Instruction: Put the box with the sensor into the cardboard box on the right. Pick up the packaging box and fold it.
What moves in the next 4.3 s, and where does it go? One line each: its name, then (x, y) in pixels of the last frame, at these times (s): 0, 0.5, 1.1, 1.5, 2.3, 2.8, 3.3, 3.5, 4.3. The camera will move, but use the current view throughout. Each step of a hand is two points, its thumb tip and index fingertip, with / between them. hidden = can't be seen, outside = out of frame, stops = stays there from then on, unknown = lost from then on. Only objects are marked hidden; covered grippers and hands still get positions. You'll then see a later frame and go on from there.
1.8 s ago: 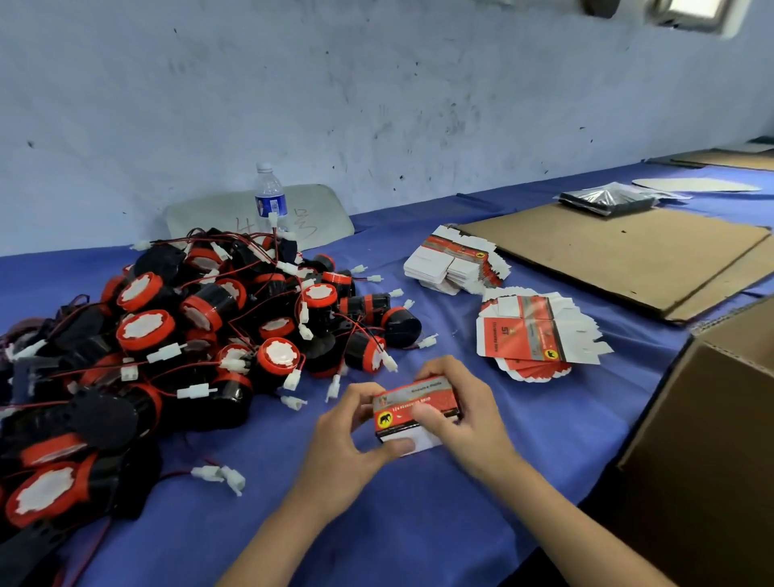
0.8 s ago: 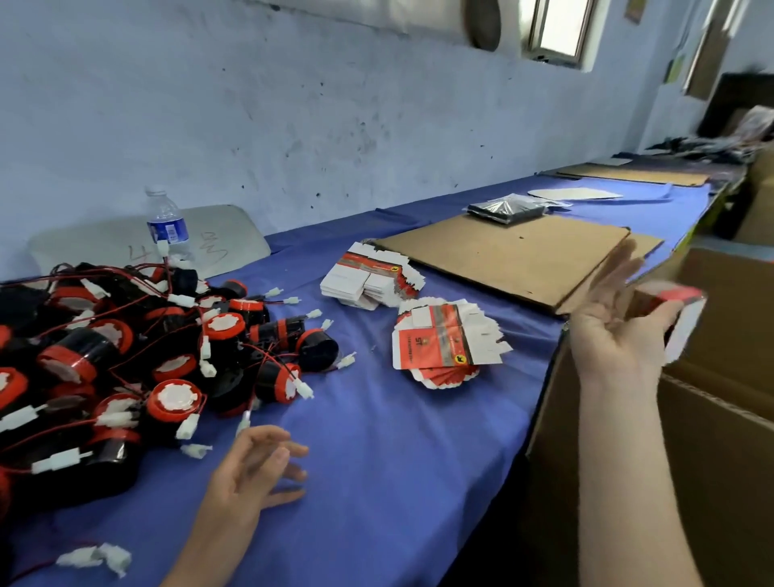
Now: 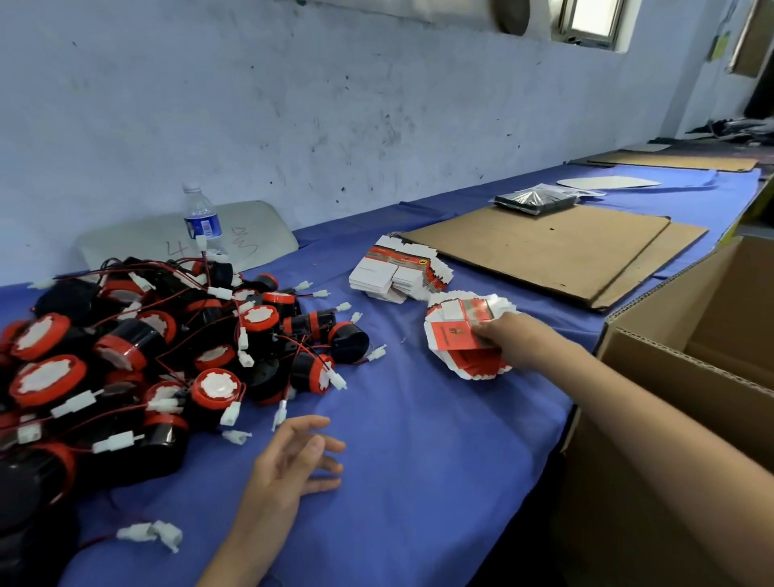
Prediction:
red and white packaging box: (469, 324) (507, 294) (287, 424) (280, 433) (318, 422) (305, 414) (310, 420) (279, 438) (310, 462)
left hand: (317, 441)/(331, 429) (319, 441)/(334, 431) (234, 430)/(294, 396) (272, 403)/(198, 377) (328, 441)/(285, 382) (331, 450)/(288, 400) (292, 440)/(290, 399) (263, 446)/(277, 417) (293, 427)/(286, 390)
right hand: (498, 344)/(480, 333) (514, 289)/(502, 284) (295, 411)/(302, 376) (293, 450)/(269, 441) (361, 356)/(316, 364) (339, 394)/(320, 388) (332, 400)/(320, 367) (322, 422)/(297, 378) (340, 392)/(320, 412)

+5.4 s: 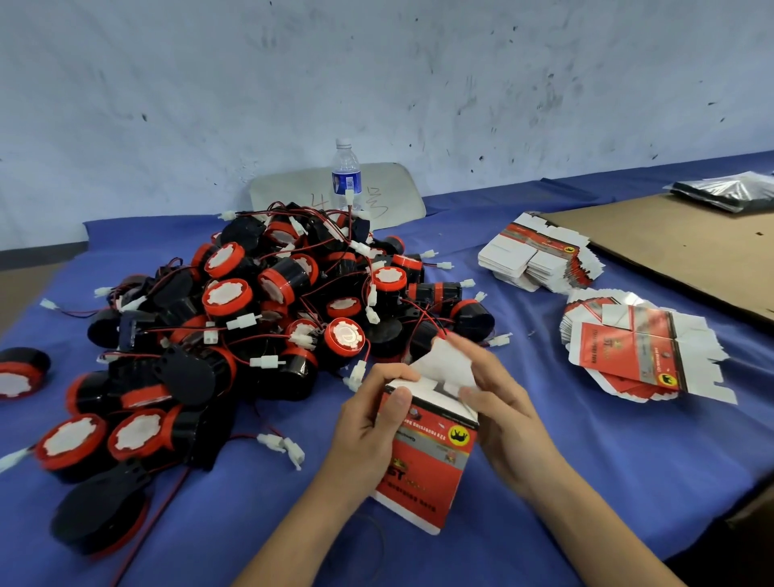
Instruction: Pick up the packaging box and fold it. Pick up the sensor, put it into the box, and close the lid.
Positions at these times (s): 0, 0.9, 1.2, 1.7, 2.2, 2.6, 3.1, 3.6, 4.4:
red and white packaging box: (429, 438) (444, 415) (447, 407) (446, 404) (487, 360) (452, 377) (453, 378) (451, 380) (456, 365)
red and black round sensor with wire: (343, 340) (343, 340) (343, 340) (343, 340) (343, 340) (342, 345) (347, 344) (339, 364) (446, 399)
left hand: (408, 387)/(423, 383) (477, 454)/(419, 338) (490, 465)/(416, 330) (471, 455)/(411, 324) (347, 378)/(325, 323) (345, 389)/(336, 351) (360, 385)/(342, 340) (363, 378)/(331, 340) (458, 419)/(442, 348)
right hand: (453, 388)/(442, 334) (447, 398)/(431, 344) (450, 392)/(455, 326) (463, 391)/(436, 346) (455, 396)/(479, 329) (422, 415)/(418, 369) (428, 410)/(417, 373) (433, 406)/(424, 375) (488, 379)/(524, 329)

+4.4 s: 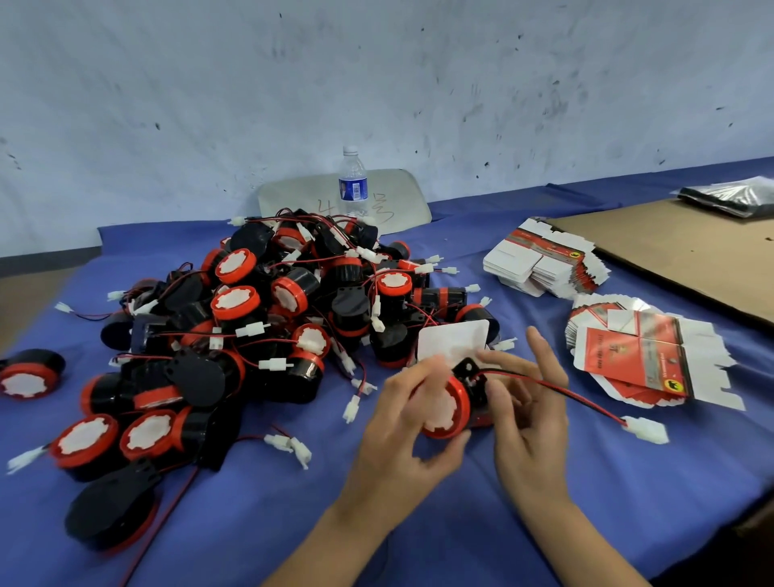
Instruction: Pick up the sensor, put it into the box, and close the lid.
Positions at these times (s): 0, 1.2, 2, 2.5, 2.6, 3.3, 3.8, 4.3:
red and white packaging box: (460, 369) (460, 369) (444, 385) (460, 400) (457, 396) (450, 393) (447, 384) (446, 383)
red and black round sensor with wire: (450, 402) (470, 373) (434, 392) (447, 406) (448, 405) (445, 404) (439, 400) (439, 402)
left hand: (462, 423)/(446, 352) (467, 438)/(388, 338) (438, 412)/(445, 397) (465, 432)/(454, 411) (463, 432)/(456, 407) (463, 429)/(458, 408) (454, 423)/(457, 393) (451, 418)/(416, 355)
right hand: (492, 383)/(527, 334) (469, 384)/(486, 362) (481, 377)/(477, 380) (517, 374)/(517, 352) (494, 378)/(492, 355) (484, 382)/(469, 347) (465, 392)/(463, 386) (457, 396)/(455, 396)

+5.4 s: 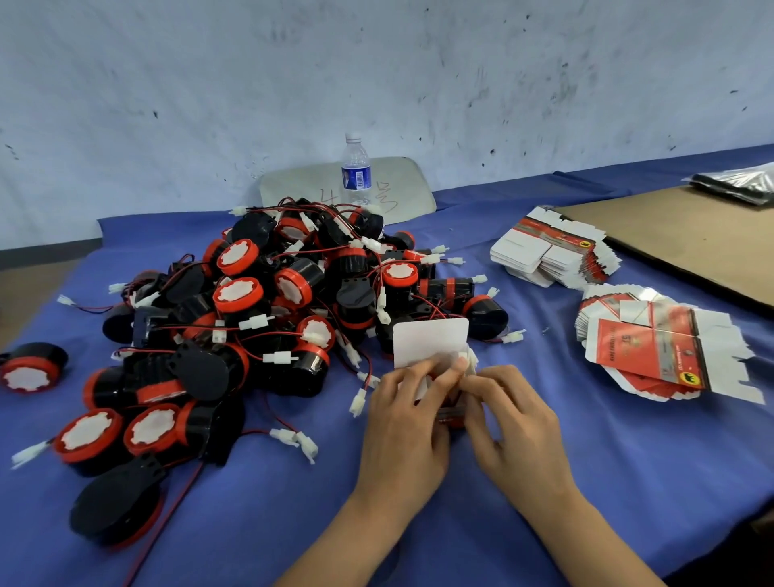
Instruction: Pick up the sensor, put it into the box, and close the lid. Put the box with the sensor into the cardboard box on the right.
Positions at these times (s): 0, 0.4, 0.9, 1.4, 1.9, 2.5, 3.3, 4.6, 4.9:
red and white packaging box: (435, 373) (427, 366) (428, 367) (431, 370) (429, 373) (497, 406) (473, 405) (476, 424) (487, 434)
left hand: (431, 419)/(460, 354) (441, 421)/(455, 385) (440, 442)/(457, 358) (461, 424)/(463, 388) (460, 402)/(444, 379) (489, 432)/(499, 418) (455, 402)/(456, 399) (488, 451)/(471, 390) (511, 473)/(478, 420)
right hand: (472, 392)/(461, 382) (468, 396)/(460, 392) (476, 399)/(456, 395) (483, 401)/(466, 357) (470, 396)/(446, 369) (577, 344)/(529, 353) (464, 395)/(460, 378) (498, 399)/(479, 393) (468, 453)/(493, 411)

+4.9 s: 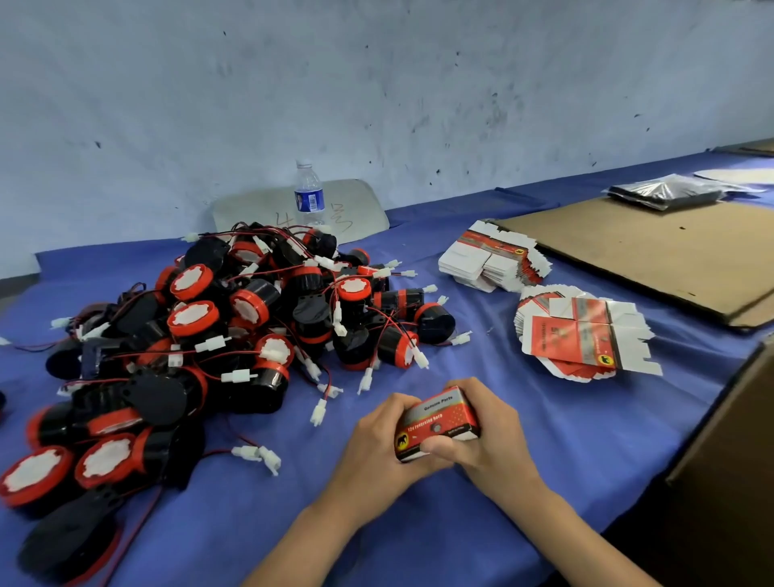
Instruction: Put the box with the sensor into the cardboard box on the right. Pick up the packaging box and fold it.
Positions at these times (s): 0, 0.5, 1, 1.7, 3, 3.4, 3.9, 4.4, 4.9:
red and white packaging box: (435, 425) (751, 267) hidden hidden hidden hidden hidden hidden hidden
red and white packaging box: (589, 334) (589, 334) (589, 334) (590, 278) (374, 359) (396, 376) (378, 366) (374, 381) (359, 391)
left hand: (458, 457)/(429, 414) (405, 416)/(374, 351) (399, 398)/(388, 353) (403, 402)/(395, 357) (326, 365)/(287, 330) (395, 413)/(394, 351) (393, 401)/(360, 353) (356, 382)/(342, 361) (338, 405)/(345, 366)
right hand: (418, 442)/(440, 403) outside/(687, 228) outside (661, 275)/(634, 260) (405, 351)/(386, 335) (414, 357)/(396, 330) (420, 343)/(401, 311) (400, 363)/(387, 347) (396, 369)/(378, 337)

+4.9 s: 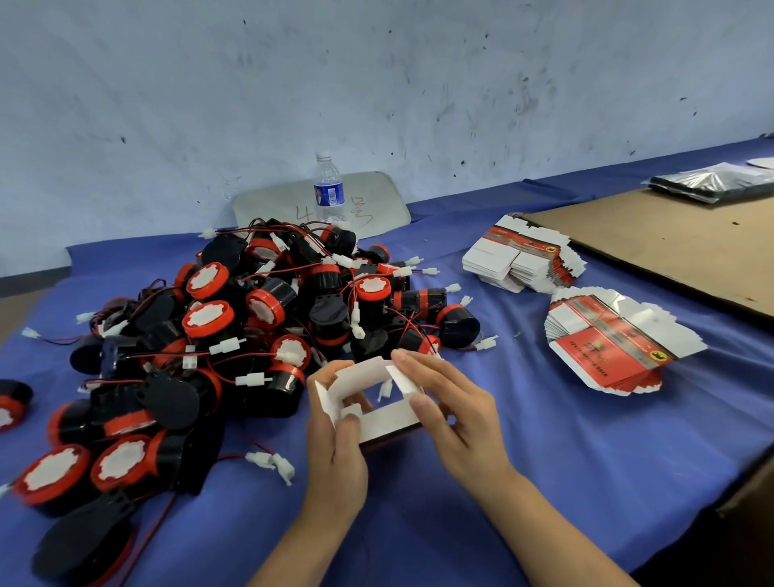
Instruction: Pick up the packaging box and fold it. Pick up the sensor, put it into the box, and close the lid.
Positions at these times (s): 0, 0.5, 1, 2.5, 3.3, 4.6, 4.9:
red and white packaging box: (375, 403) (380, 424) (401, 446) (406, 409) (401, 376) (404, 393) (404, 393)
red and black round sensor with wire: (282, 390) (282, 390) (282, 390) (282, 390) hidden (389, 400) (386, 394)
left hand: (352, 416)/(360, 376) (354, 403)/(364, 359) (386, 392)/(390, 394) (426, 442)/(384, 351) (360, 401)/(353, 332) (391, 412)/(362, 352) (405, 409)/(371, 347)
right hand: (414, 383)/(396, 346) (392, 415)/(392, 400) (419, 377)/(421, 409) (405, 385)/(400, 358) (386, 421)/(414, 332) (464, 382)/(495, 317) (401, 429)/(406, 367)

